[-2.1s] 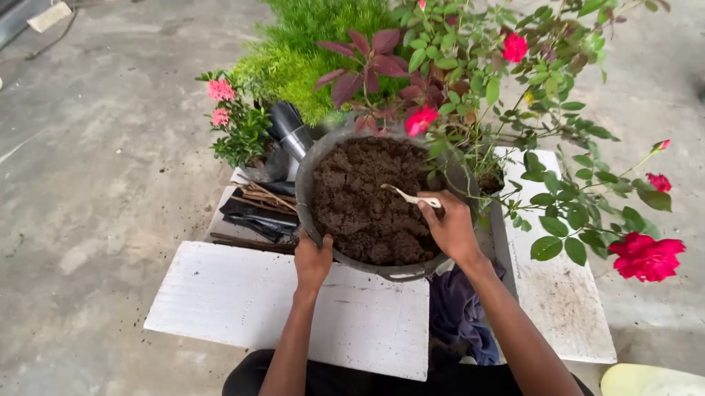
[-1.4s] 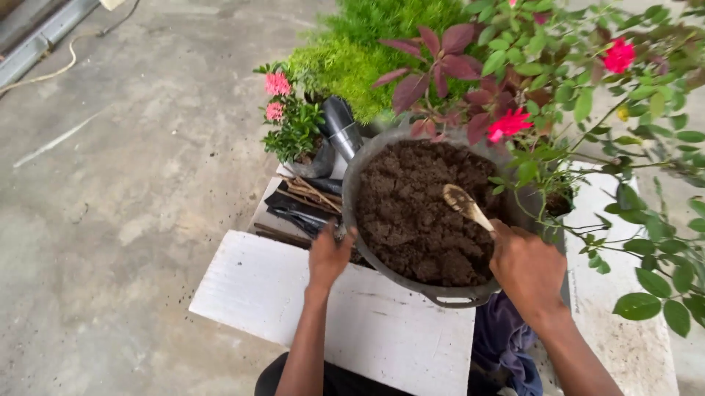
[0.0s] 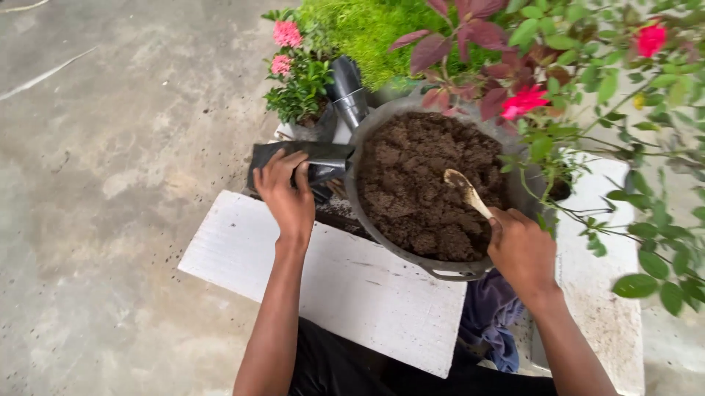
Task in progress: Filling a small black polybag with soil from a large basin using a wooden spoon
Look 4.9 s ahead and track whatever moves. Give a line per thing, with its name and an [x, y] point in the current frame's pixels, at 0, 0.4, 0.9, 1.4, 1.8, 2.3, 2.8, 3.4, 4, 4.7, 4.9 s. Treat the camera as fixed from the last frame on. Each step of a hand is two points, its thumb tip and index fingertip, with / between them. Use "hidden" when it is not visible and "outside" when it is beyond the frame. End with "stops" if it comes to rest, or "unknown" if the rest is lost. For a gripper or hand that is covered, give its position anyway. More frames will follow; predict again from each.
pale wooden spoon: [471, 197] [474, 200] [485, 205] [498, 211] [508, 216] [522, 223] [522, 223] [474, 201] [465, 173] [406, 184] [437, 208]
small black polybag: [302, 163] [337, 158] [410, 200] [434, 214] [431, 215] [435, 236] [416, 235] [357, 184] [342, 193] [336, 197] [336, 201]
left hand: [302, 159]/[309, 154] [302, 170]/[306, 163] [369, 194]/[374, 194] [373, 202]/[382, 176] [380, 179]/[405, 188] [394, 186]/[429, 209] [384, 192]/[406, 198] [349, 197]/[367, 204] [308, 224]/[324, 228] [308, 226]/[324, 227] [317, 231]/[332, 231]
right hand: [494, 219]/[490, 211] [493, 226]/[487, 212] [486, 212]/[474, 197] [439, 225]/[437, 206] [451, 238]/[443, 240] [423, 234]/[424, 237] [422, 254]/[424, 250] [489, 235]/[494, 220] [481, 184]/[483, 184] [430, 198]/[416, 188] [469, 224]/[449, 214]

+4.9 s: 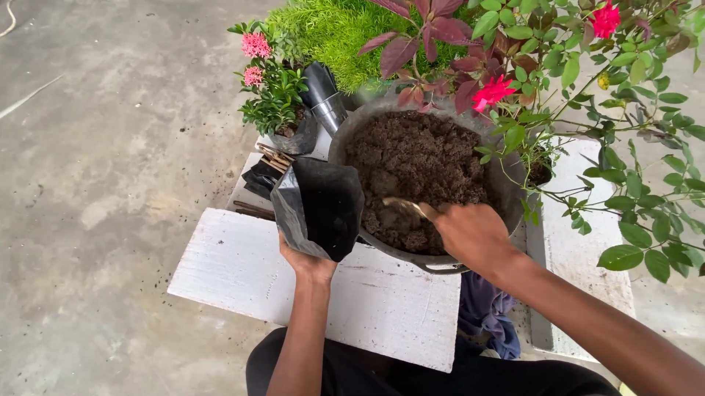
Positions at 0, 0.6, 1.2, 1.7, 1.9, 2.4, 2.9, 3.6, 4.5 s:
pale wooden spoon: [416, 208] [422, 197] [400, 176] [397, 187] [395, 180] [459, 155] [475, 257] [435, 291] [457, 294]
small black polybag: [318, 208] [319, 195] [315, 197] [320, 197] [321, 194] [351, 215] [387, 279] [398, 289] [426, 306]
left hand: [301, 240]/[317, 239] [312, 245]/[328, 242] [314, 247]/[330, 242] [311, 246]/[326, 240] [311, 247]/[325, 240] [323, 250]/[336, 241] [346, 265]/[360, 256] [368, 283]/[382, 272] [402, 301]/[392, 263]
right hand: [451, 220]/[430, 211] [446, 200]/[432, 191] [422, 184]/[409, 170] [410, 185]/[405, 184] [411, 179]/[407, 173] [482, 162]/[472, 148] [516, 269]/[492, 256] [456, 298]/[454, 278] [480, 303]/[485, 312]

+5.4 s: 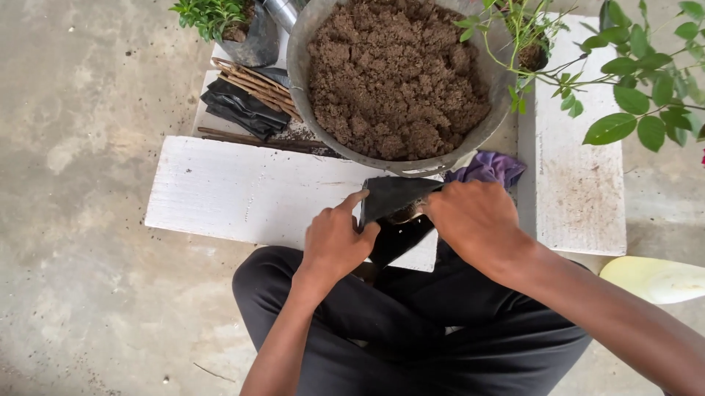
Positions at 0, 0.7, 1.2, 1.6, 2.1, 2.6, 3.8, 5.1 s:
pale wooden spoon: [416, 210] [412, 200] [398, 204] [443, 181] [466, 123] [458, 122] [424, 90] [387, 101]
small black polybag: [397, 218] [390, 207] [390, 213] [406, 208] [413, 203] [406, 203] [400, 205] [400, 205]
left hand: [366, 225]/[364, 193] [364, 186]/[359, 211] [363, 181]/[368, 182] [361, 178]/[366, 177] [367, 176]/[376, 174] [364, 174]/[373, 186] [318, 132]/[296, 118] [330, 139]/[305, 124]
right hand: [447, 200]/[460, 226] [438, 200]/[443, 214] [417, 202]/[425, 214] [473, 181]/[459, 168] [471, 131]/[479, 131] [473, 119]/[474, 125] [444, 97]/[443, 107] [428, 105]/[418, 81]

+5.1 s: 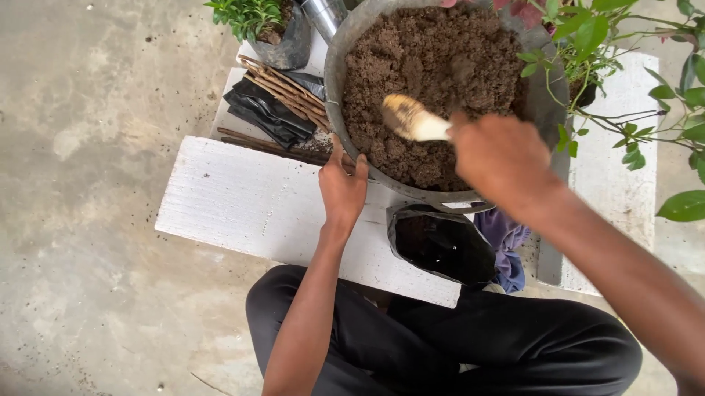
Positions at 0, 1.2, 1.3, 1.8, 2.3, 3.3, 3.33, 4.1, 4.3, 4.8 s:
pale wooden spoon: [430, 128] [397, 155] [379, 151] [401, 93] [411, 111] [441, 77] [447, 75] [372, 118] [391, 101] [477, 75]
right hand: [475, 138]/[465, 110] [423, 166]/[429, 168] [406, 156]/[412, 163] [428, 104]/[432, 113] [435, 127]/[448, 136] [475, 85]/[480, 108] [479, 88]/[488, 105] [404, 120]/[403, 132] [426, 107]/[420, 116] [508, 94]/[520, 110]

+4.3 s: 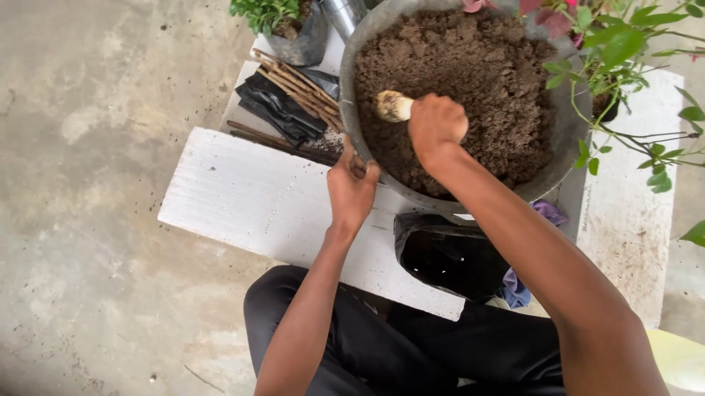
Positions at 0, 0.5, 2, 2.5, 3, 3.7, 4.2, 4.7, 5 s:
pale wooden spoon: [404, 109] [494, 90] [374, 72] [393, 104] [447, 64] [413, 103] [412, 122] [493, 153] [528, 224]
left hand: [371, 163]/[349, 143] [372, 167]/[348, 139] [373, 172]/[347, 144] [373, 173]/[350, 145] [373, 168]/[345, 140] [368, 167]/[342, 140] [367, 167]/[343, 141] [429, 246]/[423, 240] [419, 259]/[418, 255]
right hand: [438, 117]/[432, 126] [523, 111]/[534, 128] [410, 83]/[399, 63] [431, 108]/[433, 99] [475, 86]/[473, 78] [427, 106]/[430, 119] [422, 115]/[416, 122] [514, 156]/[498, 141] [547, 237]/[527, 208]

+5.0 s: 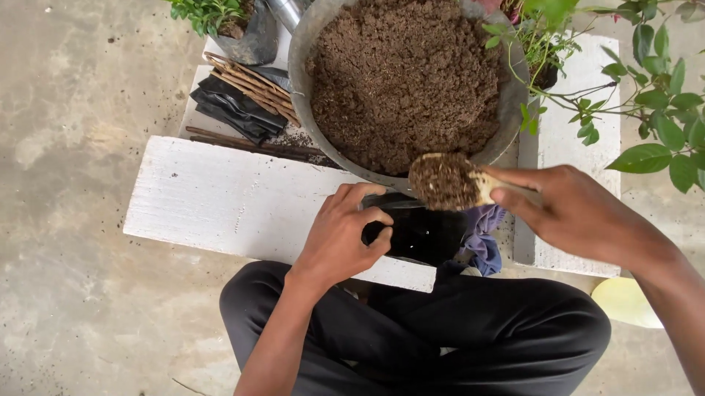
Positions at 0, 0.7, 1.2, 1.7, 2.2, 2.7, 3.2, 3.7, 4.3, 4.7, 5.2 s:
pale wooden spoon: [483, 186] [421, 208] [416, 212] [413, 241] [411, 236] [465, 211] [371, 92] [401, 53] [379, 82] [405, 86] [459, 124]
small black polybag: [419, 229] [404, 221] [404, 227] [398, 243] [397, 241] [411, 248] stops
left hand: [385, 233]/[385, 230] [378, 239]/[394, 181] [386, 256]/[366, 212] [363, 252]/[354, 215] [361, 256]/[358, 214] [316, 148]/[302, 120] [318, 138]/[312, 117] [329, 141]/[306, 122] [332, 140]/[316, 129] [329, 145]/[313, 132] [340, 165]/[328, 141]
right hand: [499, 195]/[482, 171] [461, 234]/[434, 209] [444, 228]/[431, 224] [442, 249]/[428, 248] [441, 239]/[430, 242] [502, 216]/[497, 206] [390, 96]/[396, 111] [430, 59]/[434, 71] [392, 84]/[407, 93] [421, 85]/[418, 79] [475, 139]/[466, 119]

